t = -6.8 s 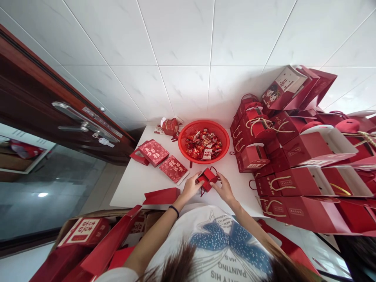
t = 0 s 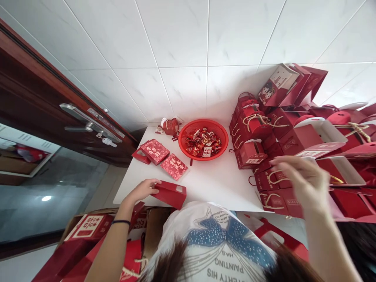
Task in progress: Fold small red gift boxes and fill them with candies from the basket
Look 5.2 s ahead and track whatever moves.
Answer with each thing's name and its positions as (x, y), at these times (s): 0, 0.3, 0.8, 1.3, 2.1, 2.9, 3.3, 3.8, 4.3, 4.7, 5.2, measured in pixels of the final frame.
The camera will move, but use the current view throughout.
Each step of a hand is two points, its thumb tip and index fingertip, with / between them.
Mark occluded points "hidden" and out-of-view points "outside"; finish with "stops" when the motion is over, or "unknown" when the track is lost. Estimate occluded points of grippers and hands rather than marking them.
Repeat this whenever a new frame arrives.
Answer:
red gift box with clear window: (170, 193) (195, 184) (208, 177) (204, 177) (202, 171) stops
bunch of white and red candy packets: (207, 151) (207, 151) (207, 151) (207, 151) (206, 150) (223, 159) (225, 161) (216, 153) (228, 155) (229, 154) (225, 155)
left hand: (160, 191)/(162, 184) (178, 181)/(188, 169) (202, 177)/(203, 185) (196, 175)/(201, 171) (195, 171)/(200, 167) (205, 140)/(208, 136) (204, 146)/(202, 144) (210, 147)/(209, 149) (214, 141)/(216, 137) (209, 142)/(210, 140) (206, 146)/(206, 138)
right hand: (265, 166)/(263, 164) (214, 178)/(213, 172) (212, 171)/(213, 165) (211, 180)/(212, 180) (209, 149)/(210, 149) (220, 156)/(221, 155) (223, 157)/(222, 158) (216, 149)/(214, 149) (228, 152)/(227, 152) (229, 151)/(228, 149) (224, 151)/(223, 151)

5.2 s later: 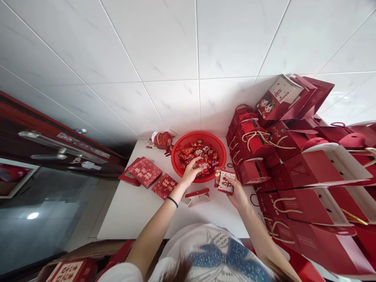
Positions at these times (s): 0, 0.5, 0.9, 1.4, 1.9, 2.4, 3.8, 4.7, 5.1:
bunch of white and red candy packets: (225, 181) (228, 188) (228, 192) (220, 194) (229, 188) (234, 187) (223, 209) (208, 196) (209, 186)
left hand: (202, 168)/(202, 158) (207, 182)/(210, 178) (206, 185)/(204, 170) (211, 192)/(210, 183) (202, 164)/(206, 162) (208, 160)/(207, 161) (193, 198)/(196, 196) (189, 197)/(196, 189) (193, 189)/(202, 182)
right hand: (223, 176)/(222, 174) (226, 182)/(225, 176) (224, 186)/(224, 181) (216, 190)/(216, 184) (226, 183)/(227, 179) (232, 183)/(234, 180) (221, 201)/(222, 194) (204, 193)/(204, 187) (205, 188)/(203, 182)

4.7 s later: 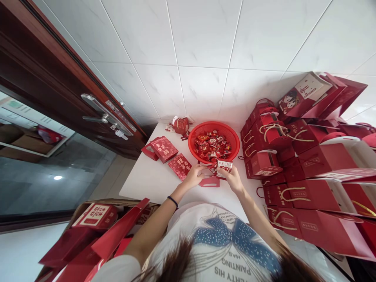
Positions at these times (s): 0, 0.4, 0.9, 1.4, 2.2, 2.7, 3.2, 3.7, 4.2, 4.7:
red gift box with clear window: (210, 179) (212, 175) (213, 175) (214, 176) (215, 175) (215, 177) (215, 177) (215, 177) (215, 176) (218, 177)
bunch of white and red candy packets: (222, 168) (222, 164) (226, 163) (222, 163) (221, 161) (216, 167) hidden hidden hidden hidden
left hand: (201, 173)/(208, 168) (205, 168)/(214, 163) (206, 169)/(213, 165) (207, 171)/(214, 167) (210, 170)/(216, 167) (211, 170)/(216, 167) (209, 170)/(215, 168) (210, 170)/(215, 168) (212, 169)/(216, 168) (214, 171)/(216, 169)
right hand: (217, 167)/(217, 164) (218, 164)/(217, 161) (223, 163)/(220, 160) (220, 163)/(217, 159) (225, 161)/(225, 160) (222, 166)/(217, 167) (212, 170)/(209, 171) (215, 173)/(212, 176) (217, 168)/(212, 171) (224, 177)/(227, 163)

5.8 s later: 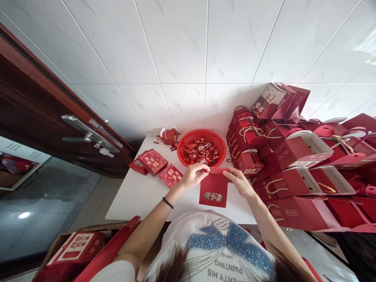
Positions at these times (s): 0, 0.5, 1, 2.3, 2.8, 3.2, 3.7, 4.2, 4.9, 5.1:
red gift box with clear window: (214, 188) (270, 142) (332, 90) (308, 104) (313, 102) stops
red floral gift box: (171, 175) (171, 175) (171, 175) (171, 175) (171, 175) (174, 178) (177, 178) (196, 189) (204, 190) (204, 186)
left hand: (208, 172)/(209, 174) (205, 162)/(206, 159) (200, 164)/(197, 164) (197, 168)/(194, 169) (195, 175)/(194, 175) (165, 175)/(161, 173) (171, 177)/(166, 179) (191, 191)/(189, 192) (203, 178)/(202, 176) (201, 175)/(201, 178)

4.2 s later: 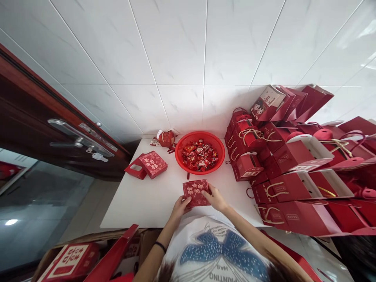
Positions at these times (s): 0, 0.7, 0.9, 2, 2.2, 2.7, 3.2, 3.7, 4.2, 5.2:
red floral gift box: (196, 193) (204, 194) (204, 190) (201, 185) (201, 184) (201, 183) (203, 184) (202, 184) (202, 183) (203, 181)
red wrapped candy: hidden hidden hidden hidden hidden (203, 164) (206, 161) (209, 159) (214, 154) (218, 172)
left hand: (191, 195)/(189, 196) (203, 182)/(202, 180) (201, 180)/(201, 183) (194, 177)/(194, 178) (194, 177)/(194, 179) (194, 177)/(194, 180) (196, 176)/(195, 180) (195, 177)/(195, 180) (195, 174)/(195, 174) (196, 161)/(201, 159)
right hand: (201, 190)/(202, 190) (203, 182)/(210, 191) (205, 178)/(209, 187) (206, 162)/(204, 160) (204, 171)/(201, 160) (199, 161)/(201, 160) (202, 155)/(204, 157) (204, 158)/(207, 157) (211, 151)/(212, 152) (215, 167)/(215, 168)

